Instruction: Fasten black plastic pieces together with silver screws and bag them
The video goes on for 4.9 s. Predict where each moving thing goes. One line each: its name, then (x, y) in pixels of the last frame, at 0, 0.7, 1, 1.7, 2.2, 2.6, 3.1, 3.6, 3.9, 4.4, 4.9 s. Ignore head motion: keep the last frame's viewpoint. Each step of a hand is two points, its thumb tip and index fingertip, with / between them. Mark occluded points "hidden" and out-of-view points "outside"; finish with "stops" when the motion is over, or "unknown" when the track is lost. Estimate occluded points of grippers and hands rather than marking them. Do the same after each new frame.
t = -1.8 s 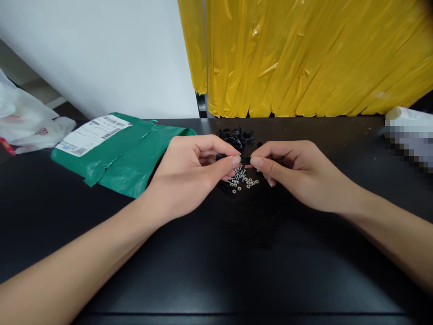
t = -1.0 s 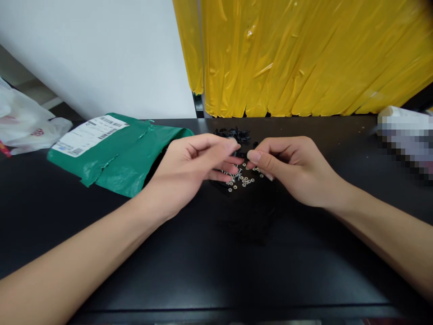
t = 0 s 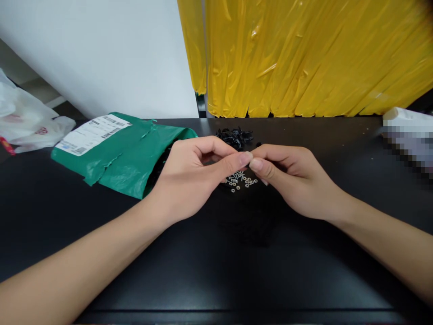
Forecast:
black plastic piece assembly: (249, 164) (225, 141) (228, 149) (234, 149) (232, 153) (237, 154) (242, 159) (242, 161) (241, 161) (241, 162) (243, 164)
left hand: (259, 160)/(243, 170) (245, 141)/(238, 145) (252, 156)/(235, 153) (244, 154)/(243, 146) (240, 161)/(223, 146) (239, 161)/(242, 150) (243, 164)/(245, 154) (246, 171)/(246, 154) (249, 169)/(247, 155) stops
right hand: (241, 167)/(248, 183) (255, 139)/(250, 154) (246, 178)/(250, 179) (248, 177)/(249, 183) (249, 172)/(248, 177) (248, 168)/(242, 172) (245, 174)/(241, 169) (244, 166)/(246, 167) (248, 165)/(246, 168) (245, 164)/(246, 162) (245, 165)/(245, 159)

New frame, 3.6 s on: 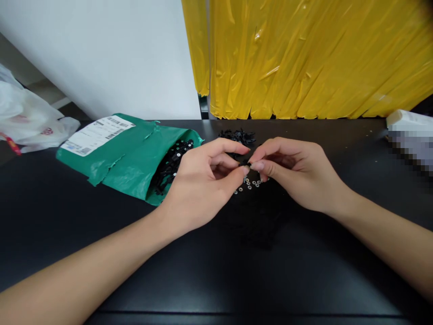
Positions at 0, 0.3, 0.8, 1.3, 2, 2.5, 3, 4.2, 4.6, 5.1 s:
black plastic piece assembly: (246, 162) (244, 162) (244, 163) (246, 165) (253, 171) (254, 186) (233, 185) (234, 163) (233, 158) (233, 159)
left hand: (250, 172)/(249, 156) (252, 170)/(250, 157) (251, 170)/(249, 153) (251, 173)/(252, 154) (256, 157)/(257, 159) (272, 179)/(273, 196) (249, 168)/(247, 180) (243, 169)/(239, 162) (242, 168)/(236, 161) (241, 166)/(234, 160)
right hand: (247, 167)/(250, 168) (251, 166)/(249, 169) (248, 166)/(249, 163) (248, 167)/(248, 161) (257, 176)/(244, 182) (262, 181)/(248, 183) (263, 159)/(254, 151) (248, 172)/(245, 173) (239, 169)/(235, 165) (244, 159)/(240, 164)

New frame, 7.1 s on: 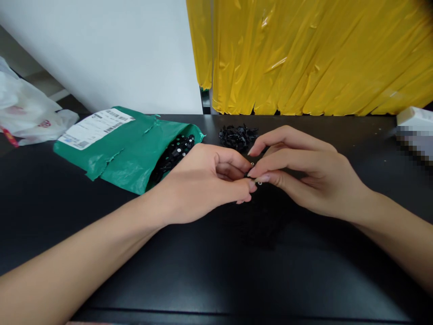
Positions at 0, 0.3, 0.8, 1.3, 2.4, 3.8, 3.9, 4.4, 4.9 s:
black plastic piece assembly: (253, 179) (253, 181) (254, 181) (255, 184) (256, 185) (259, 186) (260, 187) (262, 191) (261, 193)
left hand: (259, 189)/(259, 186) (259, 193)/(260, 189) (261, 202)/(260, 190) (263, 206)/(263, 191) (260, 198)/(262, 191) (267, 212)/(264, 193) (267, 208)/(262, 194) (265, 203)/(264, 195) (266, 213)/(266, 198)
right hand: (259, 176)/(249, 179) (260, 186)/(254, 188) (259, 190)/(257, 191) (261, 193)/(257, 192) (262, 195)/(256, 192) (265, 203)/(259, 190) (266, 202)/(255, 192) (268, 199)/(255, 196) (266, 199)/(259, 200)

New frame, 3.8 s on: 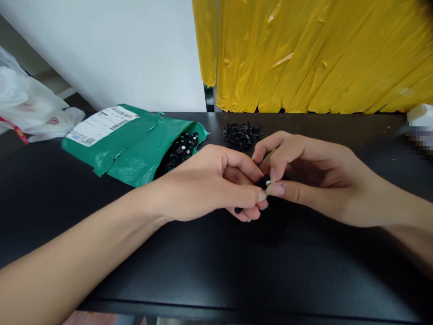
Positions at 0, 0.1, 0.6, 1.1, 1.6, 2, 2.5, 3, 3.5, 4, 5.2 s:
black plastic piece assembly: (264, 182) (265, 183) (267, 187) (267, 189) (265, 184) (266, 184) (268, 185) (269, 189) (269, 186) (272, 187) (276, 162)
left hand: (272, 208)/(269, 189) (272, 204)/(267, 190) (270, 199)/(269, 191) (271, 210)/(271, 194) (275, 212)/(270, 189) (278, 210)/(268, 187) (277, 218)/(271, 195) (276, 215)/(272, 196) (276, 199)/(274, 192) (277, 193)/(284, 202) (283, 176)/(273, 170)
right hand: (270, 199)/(265, 186) (271, 198)/(261, 187) (274, 195)/(261, 192) (272, 195)/(265, 195) (274, 203)/(271, 192) (275, 207)/(267, 191) (277, 205)/(264, 187) (274, 197)/(267, 198) (276, 198)/(257, 188) (278, 196)/(260, 186) (277, 165)/(272, 144)

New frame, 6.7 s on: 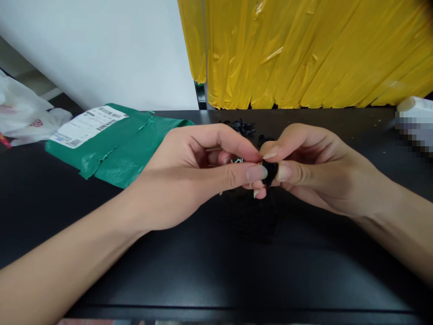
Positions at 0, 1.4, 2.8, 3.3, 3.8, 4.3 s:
black plastic piece assembly: (269, 172) (274, 172) (291, 179) (290, 180) (293, 180) (289, 181)
left hand: (280, 183)/(264, 170) (290, 197)/(286, 179) unknown

